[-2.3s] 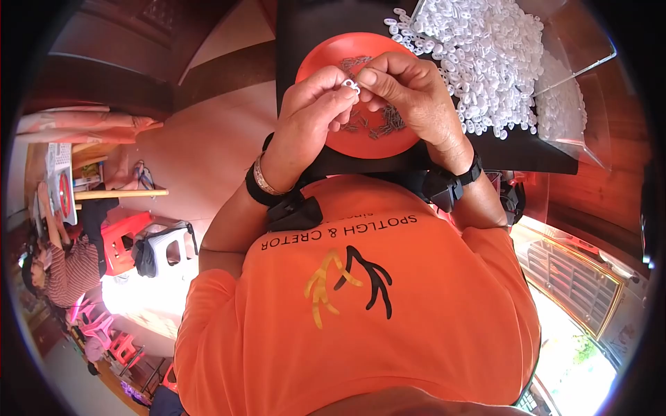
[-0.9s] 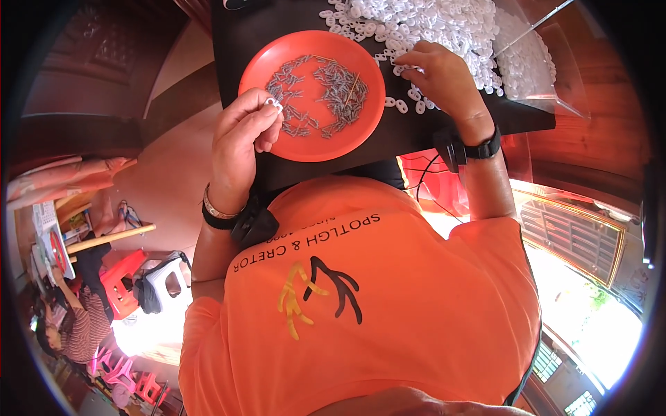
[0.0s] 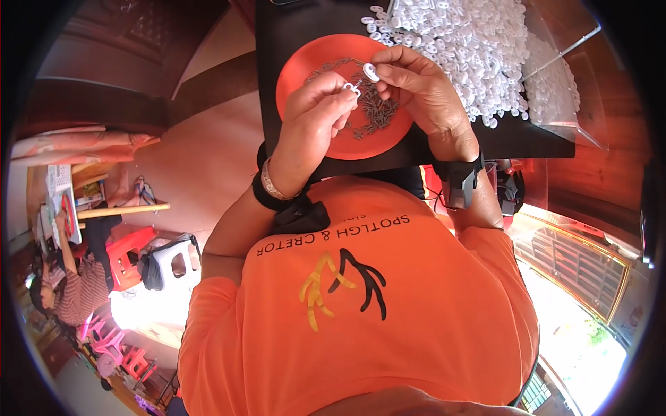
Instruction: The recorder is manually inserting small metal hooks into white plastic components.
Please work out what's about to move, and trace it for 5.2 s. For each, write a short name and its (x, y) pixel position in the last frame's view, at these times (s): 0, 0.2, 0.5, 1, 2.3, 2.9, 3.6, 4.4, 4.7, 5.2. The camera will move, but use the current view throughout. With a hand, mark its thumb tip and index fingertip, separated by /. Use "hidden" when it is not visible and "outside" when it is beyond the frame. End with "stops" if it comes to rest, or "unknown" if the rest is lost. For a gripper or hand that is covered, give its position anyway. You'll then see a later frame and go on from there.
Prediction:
white plastic double-ring insert: (352, 89) (347, 91) (341, 92) hidden (341, 97) (342, 94) (345, 99) (342, 105) (344, 106) (342, 111)
white oval two-hole plastic shell: (370, 73) (357, 77) (350, 80) (351, 79) hidden (342, 83) (340, 92) (338, 97) (340, 99) (341, 104)
right hand: (383, 68)/(373, 62) (370, 71)/(358, 66) (361, 78)/(352, 71) (364, 77)/(355, 69) unknown

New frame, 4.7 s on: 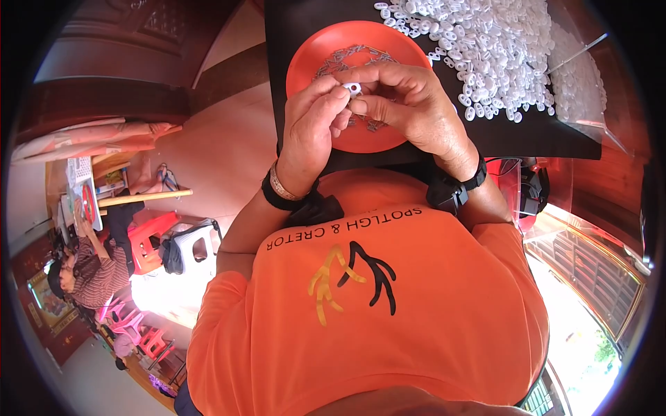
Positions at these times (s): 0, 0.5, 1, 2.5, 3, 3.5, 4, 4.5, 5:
white oval two-hole plastic shell: (352, 89) (353, 95) (354, 99) (361, 105) hidden hidden hidden hidden hidden
white plastic double-ring insert: hidden hidden hidden hidden hidden hidden hidden (436, 51) (366, 98)
left hand: (340, 88)/(360, 90) (335, 91)/(347, 110) (334, 95)/(356, 111) (346, 95)/(344, 124) (329, 99)/(329, 123) (331, 96)/(333, 123) (332, 99)/(336, 124) (331, 100)/(334, 122) (365, 101)/(367, 111)
right hand: (356, 104)/(341, 81) (349, 116)/(349, 96) (348, 118)/(352, 100) (354, 124)/(359, 102) (583, 62)/(600, 65) (566, 60)/(564, 48) (449, 53)/(445, 44) (443, 50)/(444, 44) (373, 109)/(378, 103)

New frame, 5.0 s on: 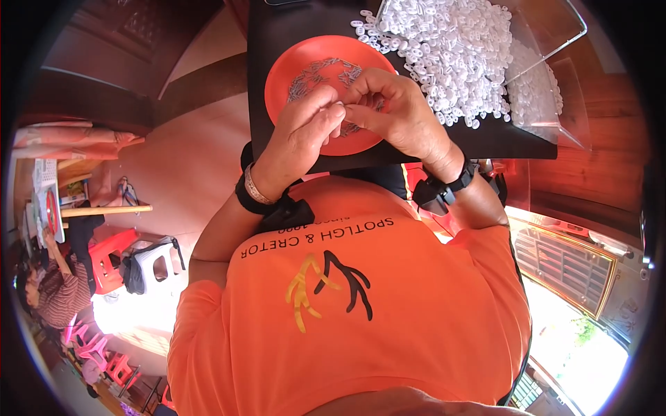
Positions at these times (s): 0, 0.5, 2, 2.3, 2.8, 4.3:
white plastic double-ring insert: (340, 104) (287, 93) (313, 100) (326, 99) stops
small metal hook: hidden hidden (346, 79) (346, 89) (333, 97) hidden
left hand: (340, 106)/(340, 117) (282, 92)/(291, 108) (307, 98)/(313, 114) (323, 98)/(326, 114) (327, 104)/(327, 118) (323, 105)/(322, 121)
right hand: (347, 114)/(351, 109) (349, 106)/(341, 99) (352, 86)/(346, 78) (357, 85)/(351, 86) (338, 91)/(336, 98) (408, 67)/(406, 60)

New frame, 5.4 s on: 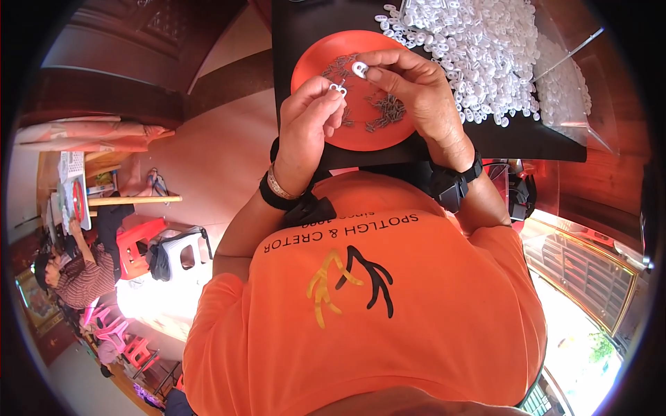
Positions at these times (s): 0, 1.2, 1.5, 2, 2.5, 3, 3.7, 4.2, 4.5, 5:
white plastic double-ring insert: (338, 89) (343, 95) (346, 96) (352, 99) hidden hidden hidden hidden hidden hidden
white oval two-hole plastic shell: (360, 70) (346, 87) (348, 86) (353, 92) (351, 98) hidden hidden hidden hidden hidden
white plastic double-ring insert: hidden hidden hidden hidden hidden hidden hidden hidden (414, 59) (355, 84)
left hand: (337, 89)/(339, 105) (341, 94)/(347, 109) (339, 90)/(350, 97) (338, 86)/(355, 94) (335, 91)/(353, 99) (323, 85)/(343, 98) (324, 91)/(340, 104) (324, 94)/(338, 108) (336, 88)/(354, 102) (343, 79)/(360, 92)
right hand: (372, 74)/(362, 63) (355, 97)/(350, 85) (350, 108)/(351, 87) (349, 107)/(350, 83) (350, 106)/(350, 90) (579, 60)/(589, 48) (445, 67)/(445, 62) (451, 54)/(449, 53) (420, 57)/(417, 57) (372, 91)/(364, 78)

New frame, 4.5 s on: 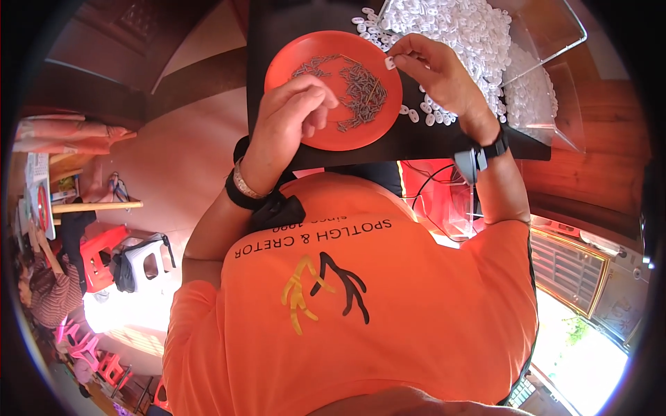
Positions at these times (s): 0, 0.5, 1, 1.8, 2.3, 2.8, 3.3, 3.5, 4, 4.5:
white plastic double-ring insert: (390, 62) (333, 84) (296, 76) (288, 92) (291, 93) (338, 108) (333, 90) (331, 83) (342, 96) (335, 92)
left hand: (315, 87)/(330, 102) (322, 79)/(338, 92) (293, 75)/(302, 88) (284, 95)/(289, 103) (287, 94)/(291, 103) (337, 111)/(333, 106) (332, 92)/(331, 100) (327, 86)/(331, 93) (341, 101)/(336, 103) (329, 92)/(336, 101)
right hand: (397, 61)/(393, 61) (350, 92)/(344, 78) (332, 88)/(328, 79) (343, 109)/(340, 103) (348, 90)/(345, 83) (350, 97)/(344, 88) (358, 82)/(346, 73) (358, 78)/(347, 78) (344, 79)/(344, 86) (346, 89)/(345, 94)

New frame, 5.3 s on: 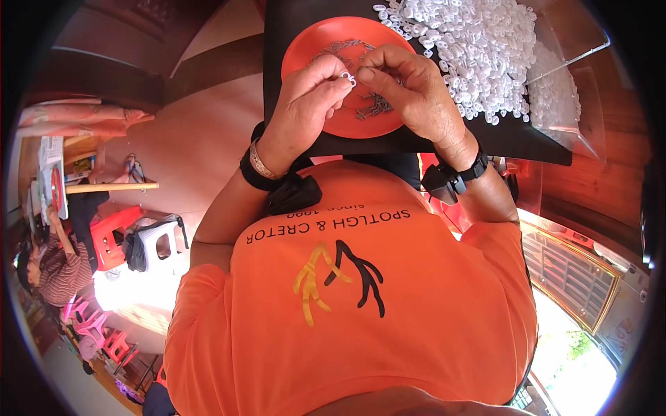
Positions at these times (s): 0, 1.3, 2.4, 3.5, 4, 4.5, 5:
white plastic double-ring insert: (349, 79) (334, 75) (344, 78) (340, 79) (341, 81) (350, 84) (350, 84)
small metal hook: (355, 75) (340, 69) hidden hidden hidden hidden hidden
left hand: (346, 78)/(345, 91) (332, 74)/(333, 88) (336, 75)/(350, 83) (336, 78)/(336, 92) (339, 76)/(342, 88) (342, 69)/(352, 78) (331, 74)/(344, 82)
right hand: (364, 74)/(363, 76) (445, 50)/(442, 43) (362, 64)/(349, 49) (362, 70)/(355, 62) (348, 89)/(349, 72) (344, 94)/(349, 67) (338, 92)/(346, 71)

